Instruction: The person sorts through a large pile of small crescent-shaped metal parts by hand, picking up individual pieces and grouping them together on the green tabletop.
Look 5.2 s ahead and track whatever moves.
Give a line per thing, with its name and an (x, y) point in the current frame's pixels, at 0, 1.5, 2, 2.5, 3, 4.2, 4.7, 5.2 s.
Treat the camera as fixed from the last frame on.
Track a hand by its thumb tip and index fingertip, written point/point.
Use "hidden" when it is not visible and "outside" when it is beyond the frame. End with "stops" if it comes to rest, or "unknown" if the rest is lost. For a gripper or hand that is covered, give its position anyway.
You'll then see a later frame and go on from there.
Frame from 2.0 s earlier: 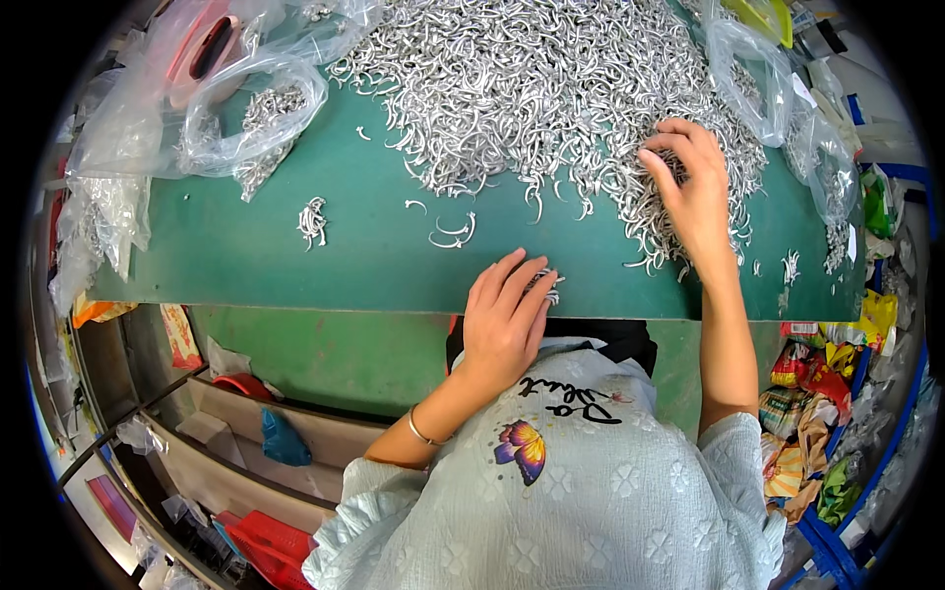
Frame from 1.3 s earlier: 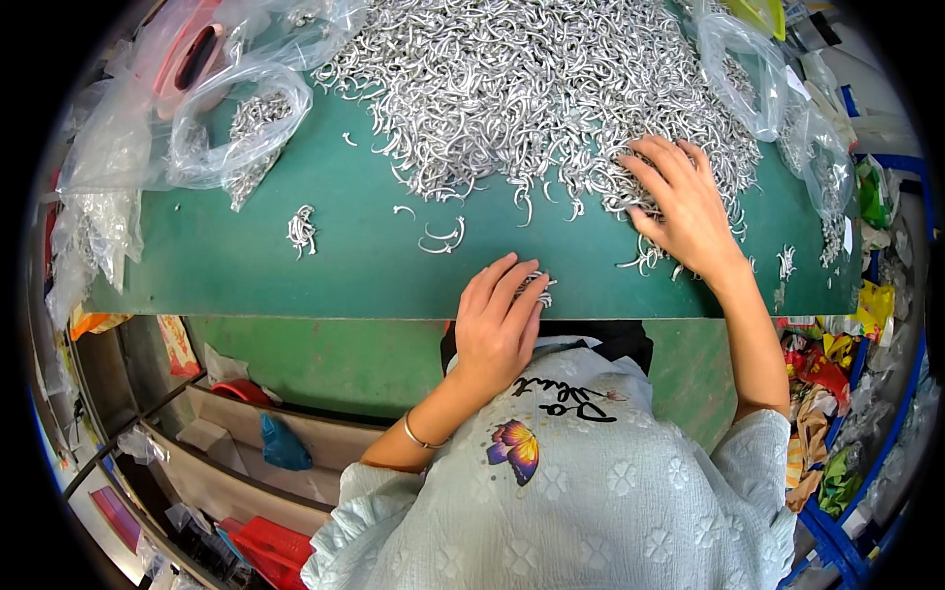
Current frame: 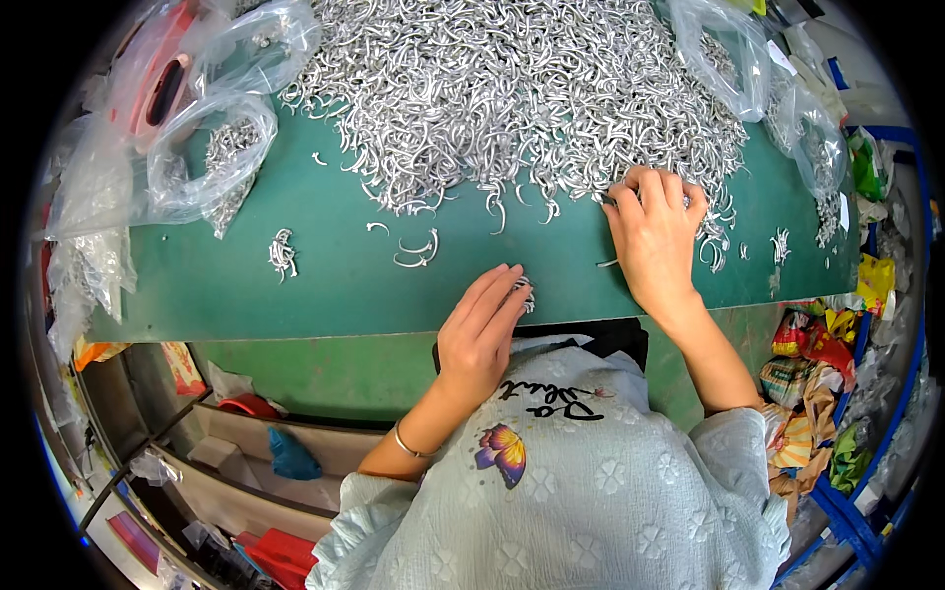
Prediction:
curved silver metal piece: hidden hidden hidden hidden hidden (657, 213) (616, 226) hidden
left hand: (513, 310)/(522, 286) (536, 299)/(554, 277) (537, 299)/(558, 272) (539, 305)/(558, 284) (516, 304)/(531, 283) unknown
right hand: (610, 207)/(614, 193) (586, 261)/(590, 255) (577, 268)/(572, 259) (639, 225)/(646, 219) (650, 222)/(656, 210) (661, 217)/(658, 205) (641, 226)/(614, 228) (616, 229)/(621, 210)

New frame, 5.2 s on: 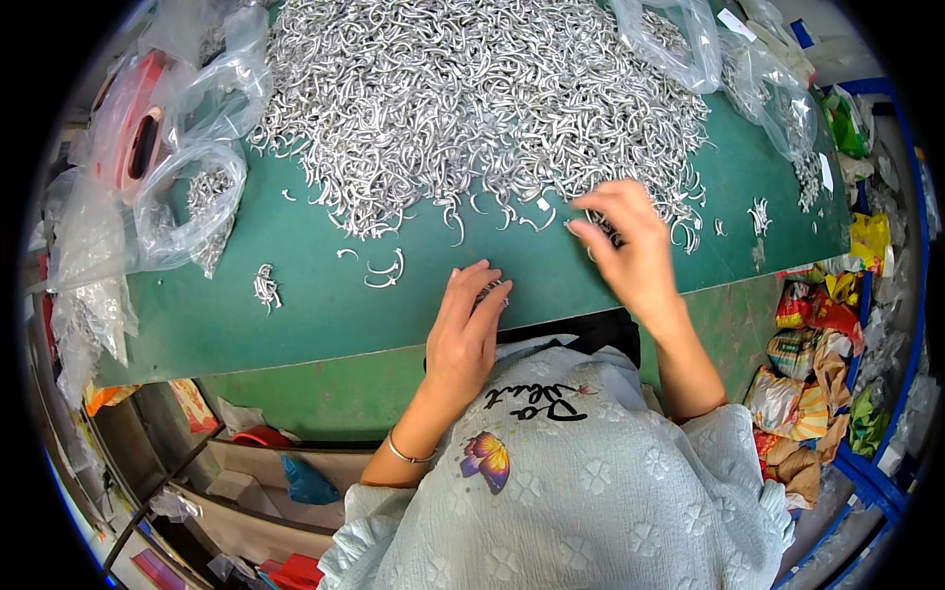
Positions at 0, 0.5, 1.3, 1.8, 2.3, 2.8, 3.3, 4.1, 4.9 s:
left hand: (494, 307)/(504, 285) (496, 309)/(485, 267) (494, 309)/(507, 282) (494, 310)/(506, 283) (489, 310)/(513, 281) (494, 308)/(504, 275) (495, 306)/(508, 277) stops
right hand: (580, 224)/(582, 205) (511, 259)/(511, 246) (604, 195)/(610, 181) (577, 194)/(583, 181) (542, 247)/(538, 234) (543, 229)/(550, 226) (593, 185)/(600, 166) (596, 157)/(594, 143) (587, 173)/(593, 168)

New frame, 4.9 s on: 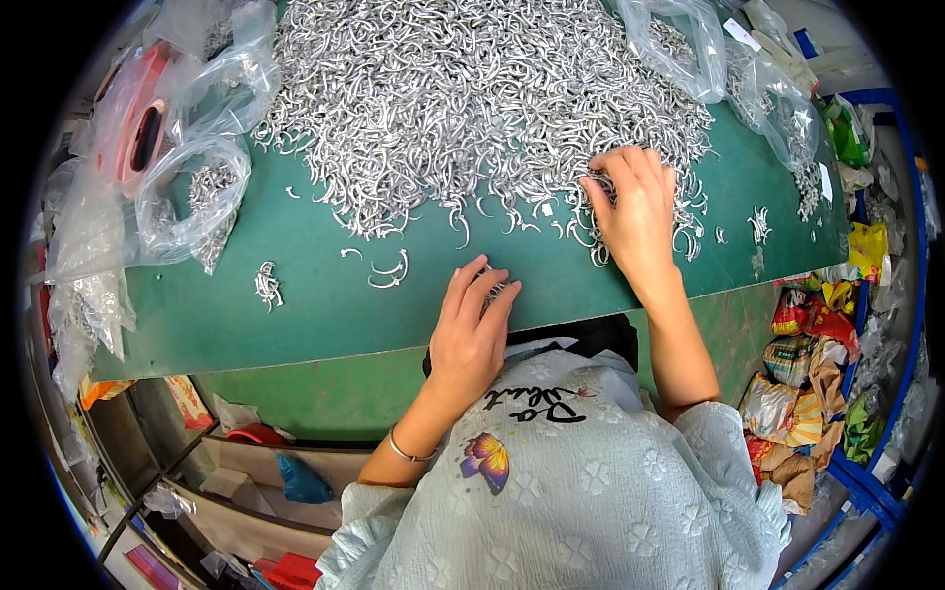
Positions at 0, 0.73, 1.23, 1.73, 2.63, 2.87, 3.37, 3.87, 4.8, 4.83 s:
curved silver metal piece: hidden (622, 169) (623, 162) (597, 172) (539, 217) (493, 261) hidden hidden hidden hidden
right hand: (592, 178)/(597, 173) (628, 172)/(619, 157) (624, 169)/(625, 157) (594, 181)/(593, 169) (542, 234)/(539, 219) (510, 261)/(504, 249) (527, 252)/(519, 241) (520, 276)/(512, 265) stops

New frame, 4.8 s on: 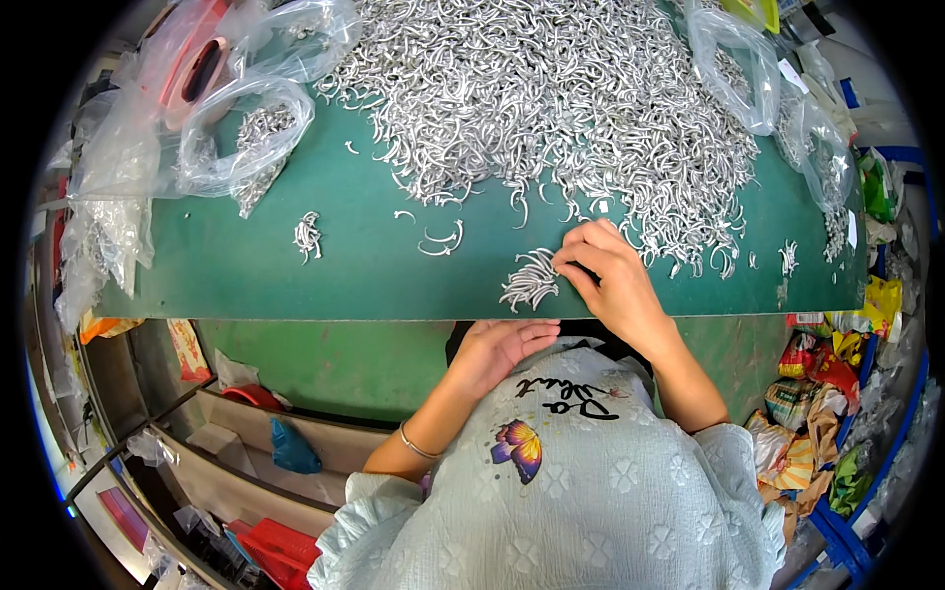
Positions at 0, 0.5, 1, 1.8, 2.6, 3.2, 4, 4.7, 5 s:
bunch of curved silver metal parts: (530, 279) (515, 295) (492, 327) (718, 279) hidden hidden hidden hidden hidden
small cluster of silver crescents: (440, 239) (440, 239) (440, 239) (440, 239) (440, 239) (440, 239) (446, 239) (414, 259) (427, 257)
left hand: (517, 318)/(542, 307) (495, 294)/(545, 304) (482, 305)/(508, 298) (741, 254)/(746, 274) (795, 228)/(790, 210) (623, 251)/(649, 231) (452, 269)/(454, 237) (427, 282)/(431, 252) (452, 290)/(448, 259)
right hand: (563, 268)/(558, 253) (515, 313)/(502, 275) (520, 362)/(506, 343) (785, 314)/(791, 292) (788, 254)/(800, 242) (632, 246)/(678, 200) (585, 253)/(604, 201) (532, 275)/(529, 231) (521, 279)/(505, 246)

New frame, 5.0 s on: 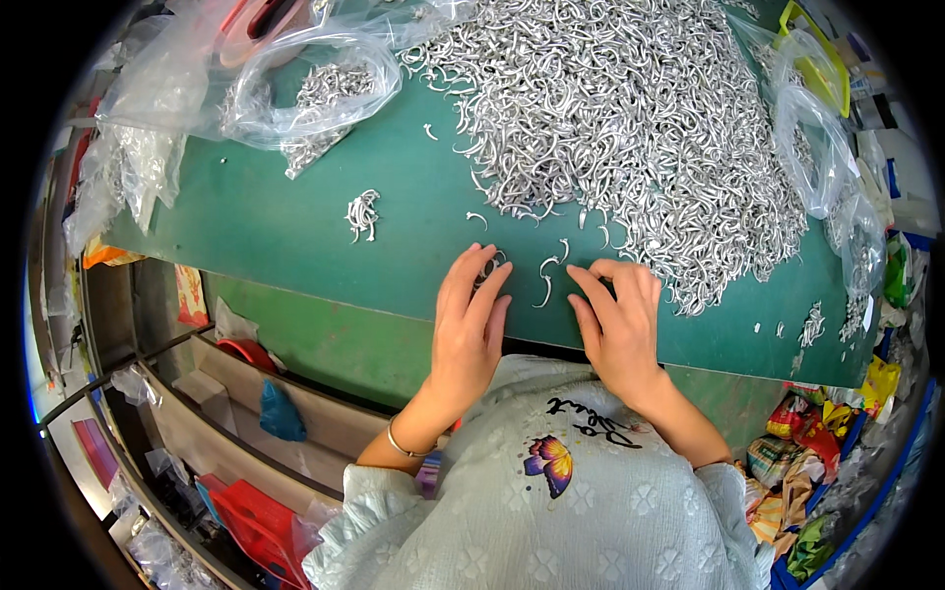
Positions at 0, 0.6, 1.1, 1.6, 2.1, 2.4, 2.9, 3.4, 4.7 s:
small cluster of silver crescents: (492, 265) (492, 265) (490, 264) (375, 201) (316, 184) hidden hidden hidden hidden
left hand: (503, 301)/(508, 270) (544, 314)/(542, 306) (503, 286)/(502, 260) (388, 221)/(385, 198) (327, 194)/(330, 178) (500, 212)/(512, 143) (525, 254)/(547, 242) (451, 251)/(464, 242) (434, 208)/(441, 175)
right hand: (573, 304)/(568, 270) (556, 279)/(567, 272) (572, 284)/(572, 253) (610, 277)/(616, 250) (552, 308)/(578, 250) (555, 284)/(559, 225) (650, 255)/(652, 232) (569, 272)/(557, 248) (531, 265)/(521, 240)

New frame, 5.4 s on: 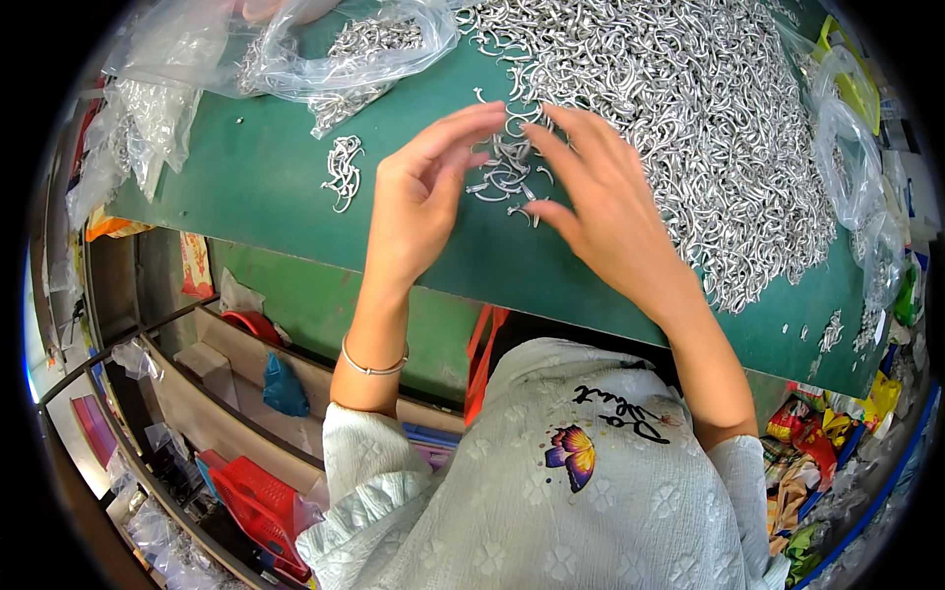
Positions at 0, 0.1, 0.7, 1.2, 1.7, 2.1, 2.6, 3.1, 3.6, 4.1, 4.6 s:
left hand: (470, 149)/(489, 115) (469, 153)/(479, 113) (439, 191)/(450, 157) (515, 244)/(519, 221) (541, 263)/(552, 240) (581, 269)/(588, 254) (584, 295)/(591, 278) (586, 307)/(594, 291) (571, 306)/(586, 282) (572, 309)/(585, 291) (557, 315)/(566, 297)
right hand: (545, 197)/(540, 143) (526, 187)/(517, 138) (634, 205)/(638, 174) (606, 254)/(606, 233) (633, 263)/(633, 253) (606, 300)/(608, 285) (628, 250)/(628, 229) (648, 229)/(647, 206) (588, 209)/(585, 184) (551, 238)/(540, 213) (531, 231)/(526, 205)

